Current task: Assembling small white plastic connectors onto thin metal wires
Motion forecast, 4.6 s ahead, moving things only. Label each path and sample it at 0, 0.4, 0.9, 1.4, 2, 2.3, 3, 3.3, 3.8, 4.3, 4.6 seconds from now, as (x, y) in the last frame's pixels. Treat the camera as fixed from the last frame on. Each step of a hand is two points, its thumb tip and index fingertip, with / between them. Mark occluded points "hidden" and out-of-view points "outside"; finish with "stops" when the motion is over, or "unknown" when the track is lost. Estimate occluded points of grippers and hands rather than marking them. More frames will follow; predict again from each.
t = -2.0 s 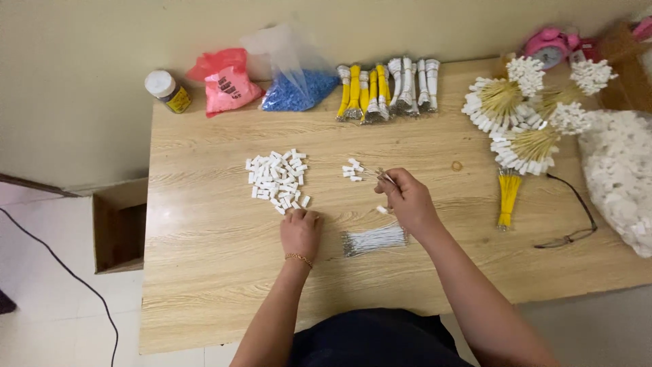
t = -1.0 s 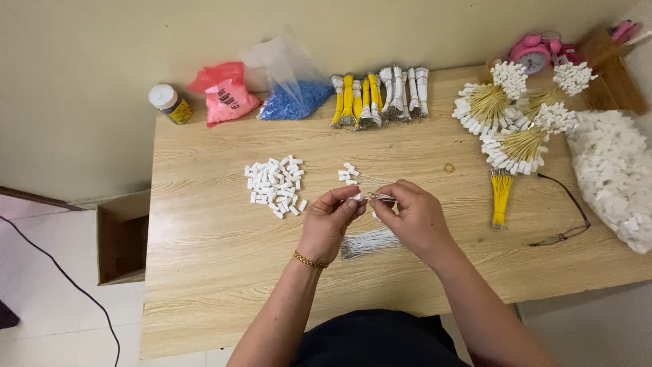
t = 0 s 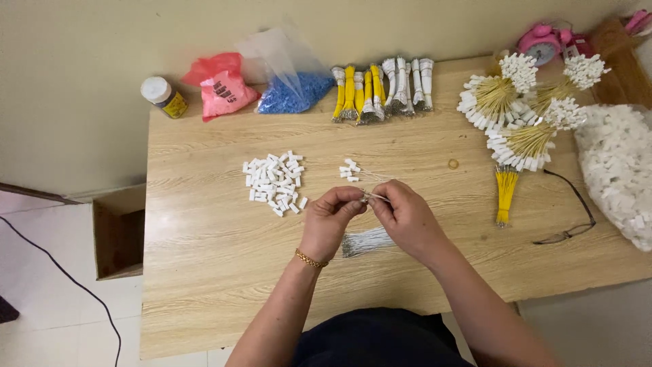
small bunch of thin white wires: (378, 198) (373, 188) (370, 183) (374, 180) (399, 188) (379, 208) (361, 181) (365, 193) (382, 194) (376, 195) (373, 197)
white wire with connector attached: (379, 212) (379, 212) (379, 212) (379, 212) (379, 212) (378, 209) (339, 195) stops
white plastic connector: (363, 199) (360, 192) (359, 186) (363, 177) (354, 175) (346, 183) stops
left hand: (359, 203)/(360, 194) (357, 200)/(357, 192) (356, 195)/(356, 189) (359, 188)/(360, 183) (350, 187)/(350, 181) (330, 194)/(334, 184) (339, 195)/(336, 185) (355, 194)/(353, 188) (360, 196)/(359, 192) (351, 196)/(346, 183) (355, 199)/(349, 186)
right hand: (374, 202)/(373, 200) (368, 194)/(365, 195) (365, 187)/(363, 190) (371, 186)/(369, 188) (403, 181)/(403, 193) (378, 216)/(387, 216) (362, 186)/(358, 188) (365, 199)/(362, 198) (371, 200)/(370, 194) (366, 198)/(368, 196) (364, 201)/(366, 198)

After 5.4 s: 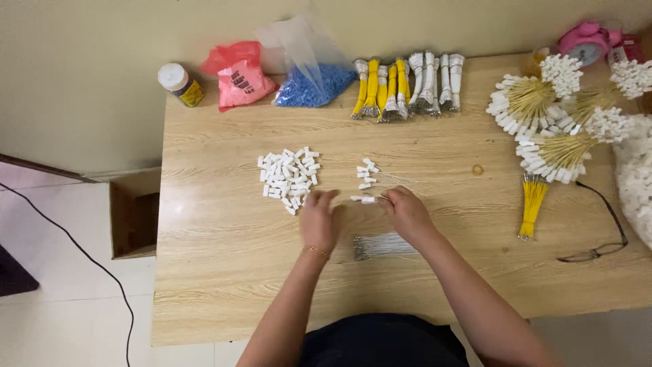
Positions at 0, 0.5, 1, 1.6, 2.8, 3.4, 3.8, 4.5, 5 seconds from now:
small bunch of thin white wires: (384, 198) (383, 182) (398, 195) (404, 202) (398, 208) (392, 200) (381, 204) (388, 174) (387, 193)
left hand: (341, 205)/(338, 191) (307, 209)/(307, 207) (374, 200)/(374, 193) (377, 200)/(382, 199) (359, 193)/(362, 184) (361, 193)/(362, 185) (356, 200)/(356, 195) (318, 186)/(313, 180) (321, 195)/(321, 195)
right hand: (381, 200)/(382, 199) (387, 190)/(380, 178) (391, 201)/(390, 198) (394, 206)/(392, 200) (386, 206)/(388, 205) (386, 199)/(385, 203) (374, 204)/(376, 207) (392, 184)/(387, 170) (387, 199)/(384, 194)

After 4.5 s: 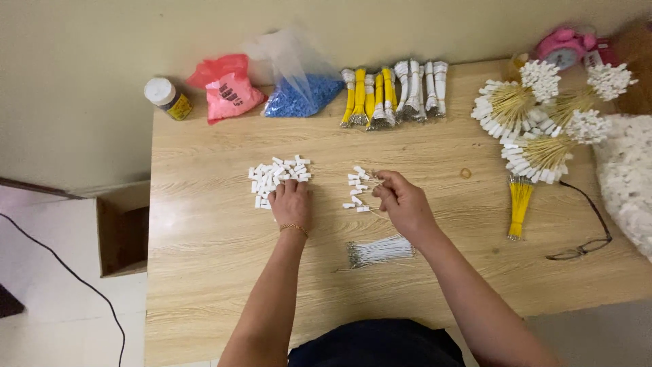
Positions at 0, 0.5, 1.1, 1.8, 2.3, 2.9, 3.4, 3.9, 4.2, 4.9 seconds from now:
small bunch of thin white wires: (377, 179) (376, 199) (382, 212) (391, 214) (388, 215) (386, 210) (379, 215) (366, 193) (365, 188) (380, 206)
white plastic connector: hidden hidden hidden (357, 203) (355, 201) (357, 202) (360, 208) (346, 204) (340, 193) (340, 193)
left hand: (308, 193)/(304, 188) (312, 202)/(312, 202) (365, 209)/(366, 207) (349, 199)/(353, 194) (346, 198)/(352, 194) (349, 199)/(350, 196) (351, 201)/(353, 201) (303, 209)/(291, 202) (298, 206)/(294, 206) (324, 198)/(325, 189)
right hand: (380, 189)/(376, 176) (377, 205)/(373, 199) (380, 216)/(379, 209) (381, 215)/(381, 213) (378, 215)/(379, 213) (379, 219)/(381, 214) (372, 217)/(373, 215) (366, 199)/(365, 196) (366, 195)/(363, 189) (380, 211)/(377, 202)

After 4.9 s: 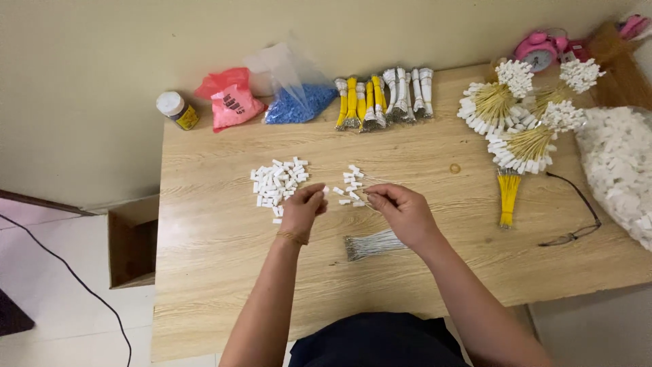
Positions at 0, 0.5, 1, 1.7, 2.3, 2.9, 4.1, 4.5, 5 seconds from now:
white plastic connector: (325, 190) (345, 184) (349, 190) (352, 192) (352, 192) hidden hidden hidden hidden
handful of thin white wires: hidden hidden hidden hidden hidden hidden (363, 218) (370, 208) (369, 194)
left hand: (321, 194)/(322, 186) (344, 189)/(345, 174) (340, 186)/(343, 181) (348, 194)/(350, 177) (350, 194)/(352, 179) (310, 221)/(306, 205) (318, 230)/(315, 219) (335, 221)/(329, 215) (347, 201)/(350, 197)
right hand: (370, 195)/(366, 188) (369, 198)/(370, 196) (366, 199)/(367, 200) (367, 198)/(370, 200) (364, 194)/(366, 194) (360, 193)/(362, 194) (370, 227)/(368, 222) (372, 218)/(370, 214) (364, 203)/(363, 198)

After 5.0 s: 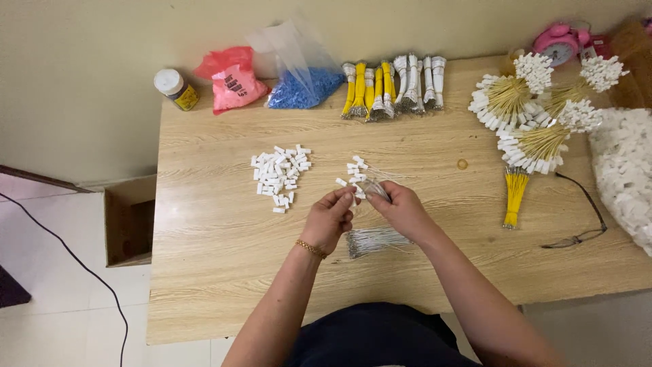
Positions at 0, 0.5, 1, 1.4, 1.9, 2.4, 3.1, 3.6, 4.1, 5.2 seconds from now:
handful of thin white wires: (375, 189) (383, 186) (383, 184) (389, 182) (389, 182) (386, 182) (378, 180) (423, 158) (388, 176) (401, 177)
left hand: (351, 194)/(355, 190) (368, 185)/(366, 177) (366, 185)/(368, 181) (364, 186)/(366, 187) (354, 172)/(358, 168) (362, 176)/(359, 169) (361, 179)/(357, 178) (362, 181)/(355, 179) (357, 190)/(357, 169) (357, 179)/(361, 175)
right hand: (369, 197)/(368, 193) (372, 192)/(373, 193) (377, 192)/(378, 199) (376, 188)/(377, 186) (379, 188)/(380, 191) (377, 187)/(383, 184) (376, 186)/(377, 183) (420, 162)/(415, 163) (382, 183)/(383, 181) (391, 185)/(391, 187)

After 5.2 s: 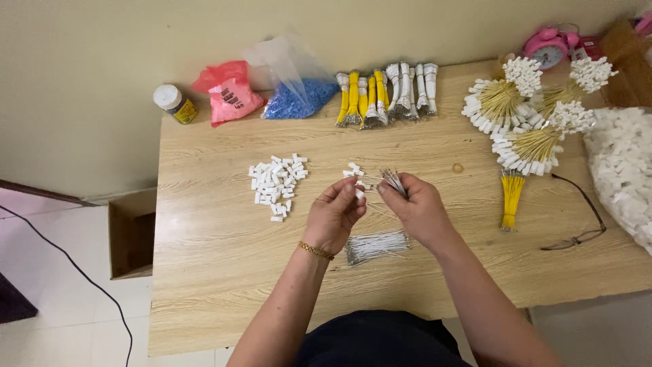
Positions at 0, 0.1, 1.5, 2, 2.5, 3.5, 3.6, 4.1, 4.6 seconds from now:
handful of thin white wires: (393, 182) (393, 184) (373, 191) (365, 195) (430, 169) (383, 190) (381, 191) (391, 200) (400, 191)
left hand: (351, 185)/(356, 181) (349, 184)/(354, 181) (346, 175)/(346, 194) (350, 181)/(345, 199) (355, 183)/(351, 192) (295, 212)/(289, 205) (322, 205)/(316, 196) (367, 201)/(366, 201) (353, 191)/(355, 182)
right hand: (384, 190)/(384, 192) (382, 191)/(383, 192) (367, 198)/(370, 195) (358, 199)/(364, 196) (426, 171)/(424, 170) (371, 198)/(371, 201) (371, 201)/(372, 203) (379, 203)/(378, 200) (388, 202)/(389, 203)

